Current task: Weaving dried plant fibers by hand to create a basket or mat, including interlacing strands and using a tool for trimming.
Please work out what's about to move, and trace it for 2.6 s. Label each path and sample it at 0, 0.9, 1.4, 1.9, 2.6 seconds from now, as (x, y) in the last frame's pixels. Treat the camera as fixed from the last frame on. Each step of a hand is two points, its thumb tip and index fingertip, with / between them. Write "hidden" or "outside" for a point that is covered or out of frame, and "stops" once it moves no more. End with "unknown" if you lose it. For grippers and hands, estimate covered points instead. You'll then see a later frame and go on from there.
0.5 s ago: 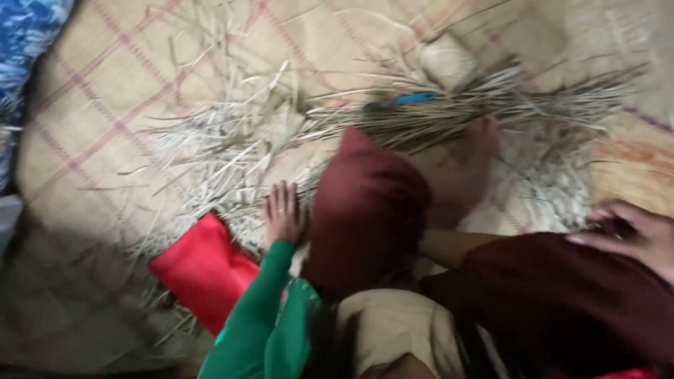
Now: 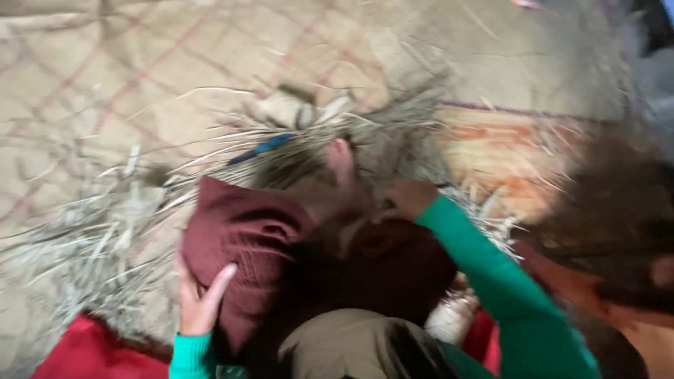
small woven basket: (286, 108) (286, 108) (286, 108) (286, 108) (260, 179)
left hand: (231, 271)/(187, 236) outside (100, 253)/(84, 243) (283, 198)/(276, 170) (244, 181)/(251, 172)
right hand: (378, 221)/(385, 204) (319, 210)/(326, 200) (307, 196)/(303, 195) (298, 225)/(292, 210) (317, 187)/(332, 161)

